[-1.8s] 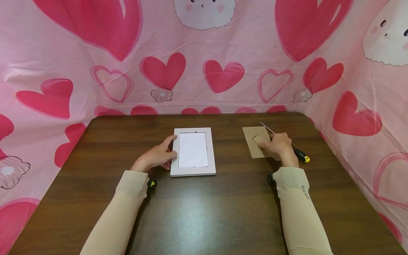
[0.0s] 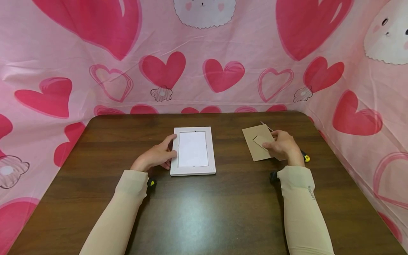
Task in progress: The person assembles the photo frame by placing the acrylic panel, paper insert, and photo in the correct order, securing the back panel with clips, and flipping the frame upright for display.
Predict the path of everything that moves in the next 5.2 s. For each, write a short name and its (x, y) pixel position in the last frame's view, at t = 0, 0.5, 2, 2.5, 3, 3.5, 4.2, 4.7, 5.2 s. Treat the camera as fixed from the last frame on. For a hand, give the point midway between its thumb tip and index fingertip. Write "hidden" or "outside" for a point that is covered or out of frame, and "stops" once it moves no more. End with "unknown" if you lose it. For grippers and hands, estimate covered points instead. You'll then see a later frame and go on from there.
brown cardboard back panel with stand: (259, 142) (258, 143) (212, 137) (197, 139) (193, 143) (193, 144) stops
right hand: (270, 139) (270, 138) (220, 130) (205, 132) (200, 135) (200, 137) stops

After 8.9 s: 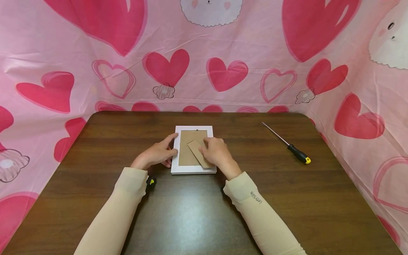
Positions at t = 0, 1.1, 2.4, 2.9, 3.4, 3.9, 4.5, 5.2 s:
screwdriver with black and yellow handle: (289, 146) (289, 146) (289, 146) (290, 146) (290, 146) (283, 145) (242, 138) (233, 137)
right hand: (201, 142) (200, 144) (264, 136) (296, 144) (294, 148) (284, 147) (243, 139) (236, 141)

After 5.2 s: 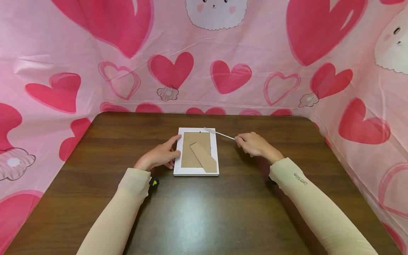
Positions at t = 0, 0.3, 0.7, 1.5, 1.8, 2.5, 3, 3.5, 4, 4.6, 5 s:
screwdriver with black and yellow handle: (236, 140) (233, 141) (232, 140) (231, 139) (231, 138) (231, 138) (231, 139) (231, 137) (229, 138) (224, 147) (224, 149)
right hand: (239, 143) (235, 143) (234, 142) (234, 141) (232, 135) (230, 141) (232, 143) (233, 142) (230, 143) (228, 153) (226, 155)

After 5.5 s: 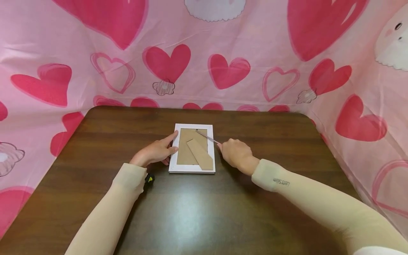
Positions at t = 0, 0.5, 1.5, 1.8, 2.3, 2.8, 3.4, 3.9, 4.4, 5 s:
screwdriver with black and yellow handle: (221, 145) (217, 139) (208, 133) (208, 134) (208, 136) (209, 137) (210, 139) (211, 142) (211, 143) (212, 145)
right hand: (224, 151) (221, 143) (210, 134) (210, 136) (211, 140) (212, 141) (212, 143) (212, 146) (213, 147) (216, 150)

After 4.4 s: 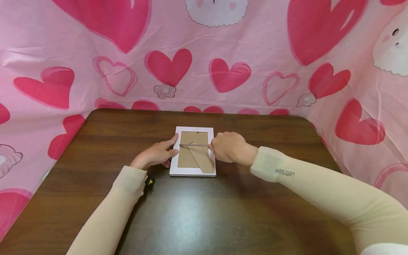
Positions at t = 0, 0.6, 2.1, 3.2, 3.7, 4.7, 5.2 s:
screwdriver with black and yellow handle: (212, 146) (212, 148) (212, 156) (220, 151) (233, 154) (233, 167) (233, 164)
right hand: (214, 150) (216, 153) (216, 163) (225, 158) (238, 159) (240, 171) (240, 168)

